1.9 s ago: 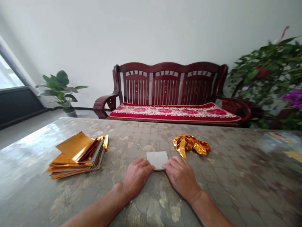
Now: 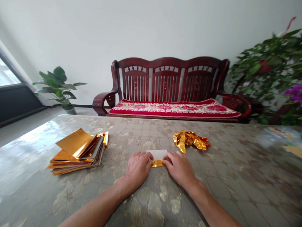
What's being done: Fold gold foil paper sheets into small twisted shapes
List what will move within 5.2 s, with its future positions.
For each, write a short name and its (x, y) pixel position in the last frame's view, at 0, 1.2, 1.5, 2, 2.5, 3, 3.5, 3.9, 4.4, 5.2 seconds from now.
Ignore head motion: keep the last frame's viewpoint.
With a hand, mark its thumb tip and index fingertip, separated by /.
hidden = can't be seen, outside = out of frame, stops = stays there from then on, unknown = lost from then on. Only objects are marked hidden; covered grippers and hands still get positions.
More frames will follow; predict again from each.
left hand: (151, 161)/(152, 161) (151, 163)/(149, 160) (151, 164)/(150, 160) (151, 164)/(149, 160) (155, 168)/(158, 168) (156, 173)/(159, 169) (148, 174)/(151, 171) (151, 169)/(150, 168) (155, 166)/(155, 166) (155, 167)/(156, 167)
right hand: (165, 159)/(165, 161) (167, 160)/(166, 159) (167, 159)/(167, 161) (169, 159)/(166, 159) (169, 159)/(168, 158) (164, 161)/(165, 162) (172, 160)/(170, 160) (168, 163)/(165, 157) (163, 169)/(163, 162) (161, 169)/(160, 169)

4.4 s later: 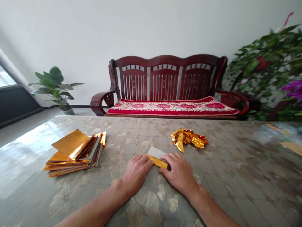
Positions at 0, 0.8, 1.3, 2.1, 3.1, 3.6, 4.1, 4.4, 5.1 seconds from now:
gold foil paper sheet with grey back: (158, 158) (157, 157) (159, 160) (158, 160) (159, 162) (158, 163) stops
left hand: (152, 165)/(153, 165) (152, 166)/(154, 166) (153, 168)/(157, 166) (157, 175)/(160, 169) (155, 173)/(160, 169) (155, 173)/(160, 168) (155, 171)/(159, 167) (154, 170)/(158, 167) (153, 169)/(157, 168)
right hand: (161, 167)/(161, 161) (159, 168)/(158, 168) (166, 158)/(167, 153) (166, 156)/(165, 147) (164, 154)/(161, 151) (161, 158)/(156, 154) (160, 160)/(156, 158) stops

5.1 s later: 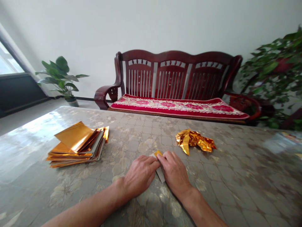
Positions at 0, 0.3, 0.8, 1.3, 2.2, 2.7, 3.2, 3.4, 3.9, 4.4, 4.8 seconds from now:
left hand: (156, 169)/(160, 169) (151, 163)/(161, 158) (152, 162)/(158, 161) (152, 162)/(157, 162) (152, 163)/(157, 162) (152, 163)/(156, 164) (152, 164)/(156, 164) (152, 164)/(156, 164) (150, 162)/(157, 161) (157, 171)/(164, 165) (168, 173)/(165, 165)
right hand: (161, 162)/(158, 160) (161, 161)/(158, 160) (170, 168)/(164, 162) (169, 169)/(163, 170) (172, 171)/(166, 173) (171, 172)/(167, 174) (171, 174)/(167, 174) (172, 175)/(167, 174) (171, 174)/(168, 174) stops

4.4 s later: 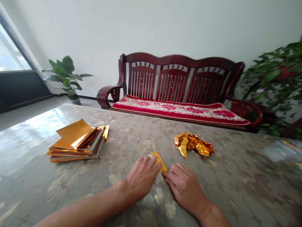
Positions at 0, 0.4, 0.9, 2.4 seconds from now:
left hand: (154, 172)/(161, 166) (164, 174)/(162, 166) (163, 174)/(162, 161) (156, 161)/(159, 150)

